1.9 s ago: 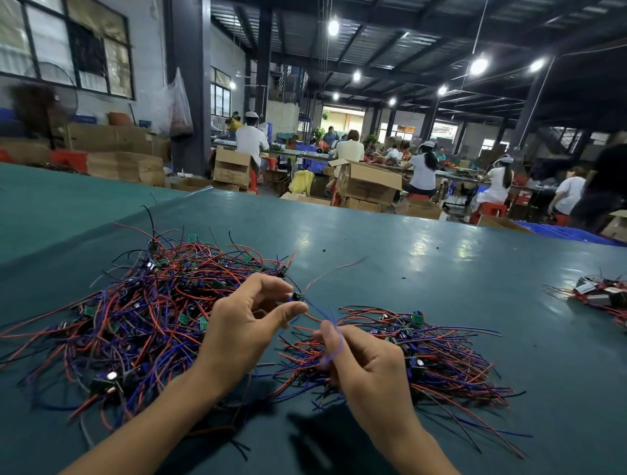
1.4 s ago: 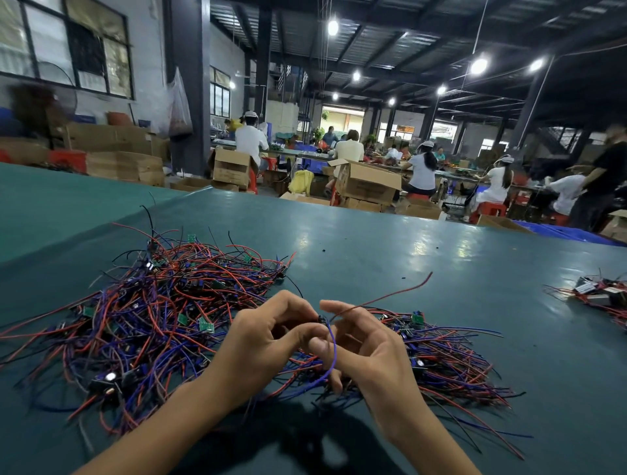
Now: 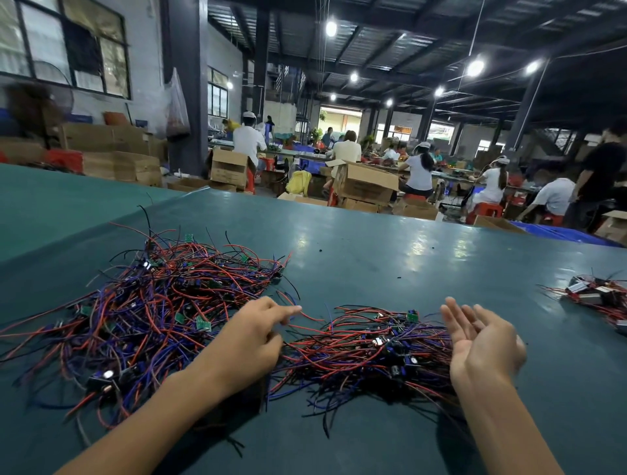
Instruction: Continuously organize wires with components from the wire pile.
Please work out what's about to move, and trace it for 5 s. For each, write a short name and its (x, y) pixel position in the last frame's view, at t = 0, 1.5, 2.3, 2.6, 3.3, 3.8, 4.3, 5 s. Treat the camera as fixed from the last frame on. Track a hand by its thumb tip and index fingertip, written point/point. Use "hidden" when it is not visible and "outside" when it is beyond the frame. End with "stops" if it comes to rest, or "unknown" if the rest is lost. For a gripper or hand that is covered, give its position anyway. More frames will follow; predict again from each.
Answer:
small circuit board with red, black and blue wires: hidden (343, 349) (327, 321) (315, 311) (315, 320) (297, 316) (284, 279) (330, 311)
left hand: (276, 330)/(302, 303) (332, 355)/(347, 338) (324, 336)/(325, 306) (308, 316)/(317, 293) (310, 319)/(313, 319) (292, 315)/(295, 319) (274, 276)/(287, 286) (319, 317)/(326, 310)
right hand: (468, 313)/(479, 310) (313, 360)/(298, 349) (345, 310)/(332, 310) (339, 310)/(330, 309) (350, 306)/(340, 319) (350, 307)/(343, 320) (350, 304)/(343, 290) (336, 313)/(333, 306)

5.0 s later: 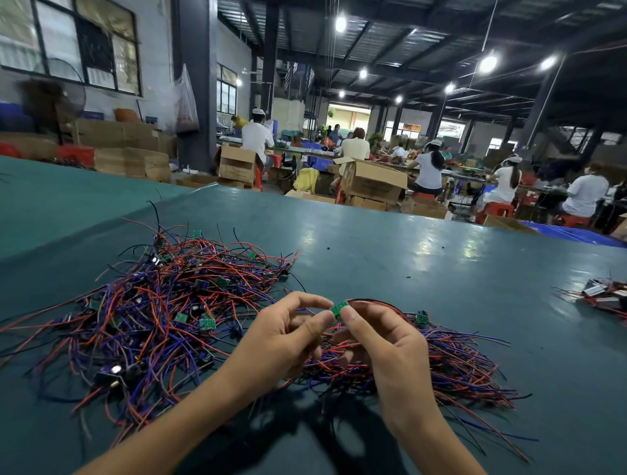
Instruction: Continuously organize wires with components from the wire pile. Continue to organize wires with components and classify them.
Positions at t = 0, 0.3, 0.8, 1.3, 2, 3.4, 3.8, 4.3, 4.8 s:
small circuit board with red, black and blue wires: (339, 309) (344, 306) (368, 310) (411, 298) (386, 291) (358, 319) (386, 282) hidden hidden
left hand: (328, 316)/(335, 309) (326, 315)/(330, 330) (344, 341)/(338, 352) (340, 343)/(333, 352) (277, 271)/(269, 299) (282, 272)/(277, 300) (281, 277)/(277, 298) (306, 319)/(304, 318) (223, 310)/(212, 310)
right hand: (345, 312)/(342, 305) (343, 311)/(342, 307) (366, 300)/(372, 319) (410, 287)/(406, 300) (395, 290)/(386, 297) (372, 294)/(357, 328) (399, 281)/(379, 289) (472, 307)/(474, 308) (485, 289)/(510, 263)

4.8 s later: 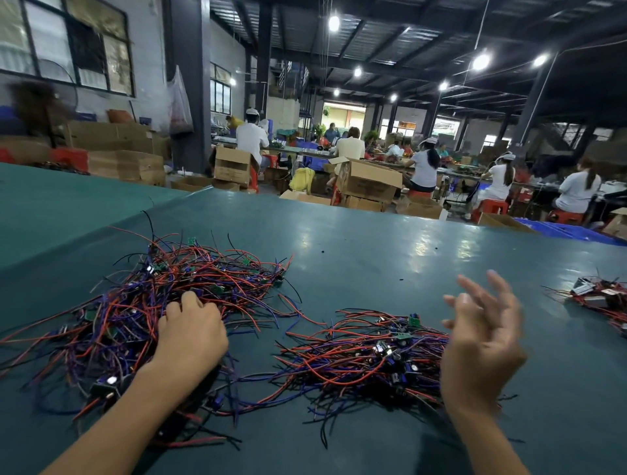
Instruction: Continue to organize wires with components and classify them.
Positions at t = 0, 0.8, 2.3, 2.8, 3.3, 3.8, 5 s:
small circuit board with red, black and blue wires: hidden (278, 276) (307, 302) (307, 311) (289, 285) (287, 291) (299, 289)
left hand: (218, 319)/(207, 319) (281, 260)/(276, 274) (313, 292)/(315, 312) (317, 306)/(313, 322) (292, 279)/(314, 287) (286, 275)/(305, 290) (287, 279)/(308, 302)
right hand: (470, 298)/(494, 272) (301, 314)/(286, 322) (322, 281)/(319, 288) (352, 269)/(349, 274) (334, 269)/(330, 268) (283, 305)/(282, 321) (306, 254)/(298, 271)

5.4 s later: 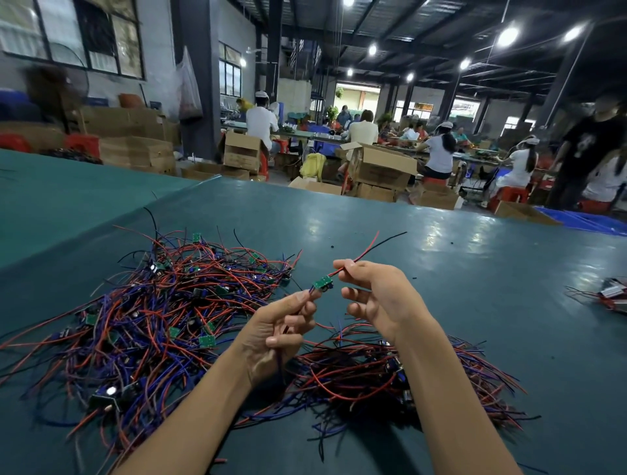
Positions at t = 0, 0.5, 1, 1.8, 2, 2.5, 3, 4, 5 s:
small circuit board with red, black and blue wires: (323, 284) (373, 319) (393, 357) hidden hidden hidden hidden hidden hidden
small circuit board with red, black and blue wires: hidden hidden hidden hidden (286, 284) (313, 293) (309, 280) (313, 288) (308, 306)
left hand: (312, 304)/(322, 299) (342, 325)/(353, 343) (359, 344)/(350, 354) (248, 302)/(247, 286) (285, 292)/(283, 286) (300, 296)/(315, 271) (301, 292)/(306, 288) (317, 292)/(317, 314) (312, 307)/(324, 330)
right hand: (343, 265)/(330, 267) (425, 289)/(426, 296) (479, 338)/(493, 339) (375, 295)/(380, 292) (347, 301)/(349, 289) (312, 305)/(306, 307) (330, 268)/(325, 270) (319, 278)/(320, 284) (381, 251)/(373, 263)

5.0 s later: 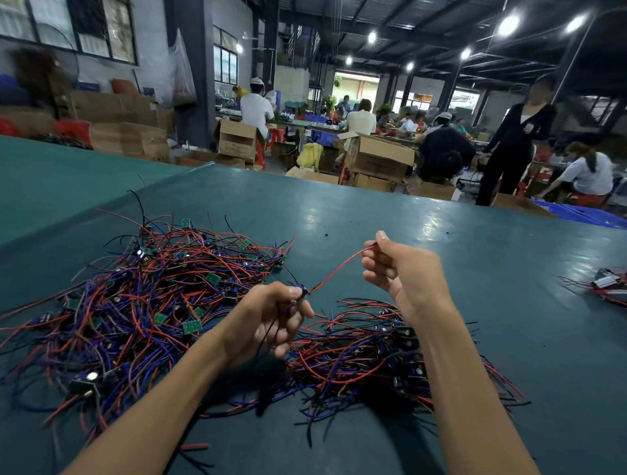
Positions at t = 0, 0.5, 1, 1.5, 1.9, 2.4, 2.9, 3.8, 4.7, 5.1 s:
small circuit board with red, black and blue wires: (299, 293) (278, 256) (262, 258) (254, 252) (288, 252) (300, 255) (309, 268) (410, 331) stops
left hand: (301, 293)/(313, 315) (276, 252)/(301, 250) (262, 252)/(278, 258) (254, 247)/(272, 251) (281, 259)/(311, 254) (299, 265)/(312, 255) (310, 275)/(306, 251) (292, 294)/(293, 283) (225, 300)/(227, 288) (223, 297)/(227, 282)
right hand: (374, 237)/(365, 249) (273, 277)/(270, 285) (268, 299)/(273, 316) (272, 342)/(285, 360) (342, 297)/(348, 309) (346, 289)/(333, 289) (318, 281)/(318, 259) (481, 281)/(493, 291) (404, 247)/(407, 255) (396, 245)/(398, 257)

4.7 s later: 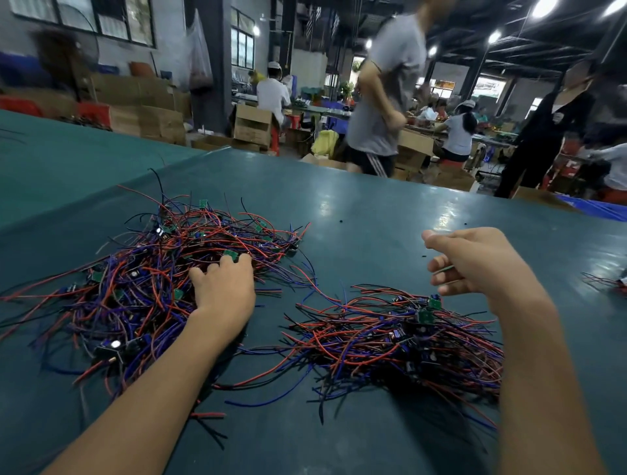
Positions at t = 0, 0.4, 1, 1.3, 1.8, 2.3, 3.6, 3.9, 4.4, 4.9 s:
small circuit board with red, black and blue wires: hidden hidden hidden hidden hidden (295, 245) (269, 248) (239, 252) (281, 215) (316, 237)
left hand: (239, 279)/(242, 267) (238, 276)/(242, 262) (257, 275)/(257, 251) (258, 272)/(252, 258) (252, 274)/(252, 256) (292, 252)/(297, 226) (269, 252)/(267, 247) (224, 258)/(242, 255) (281, 225)/(277, 206) (317, 250)/(319, 233)
right hand: (422, 231)/(425, 240) (414, 229)/(416, 242) (410, 229)/(411, 240) (407, 231)/(409, 244) (359, 276)/(361, 284) (343, 265)/(340, 273) (338, 220)/(333, 229) (412, 199)/(408, 200) (361, 263)/(351, 262) (315, 240)/(311, 250)

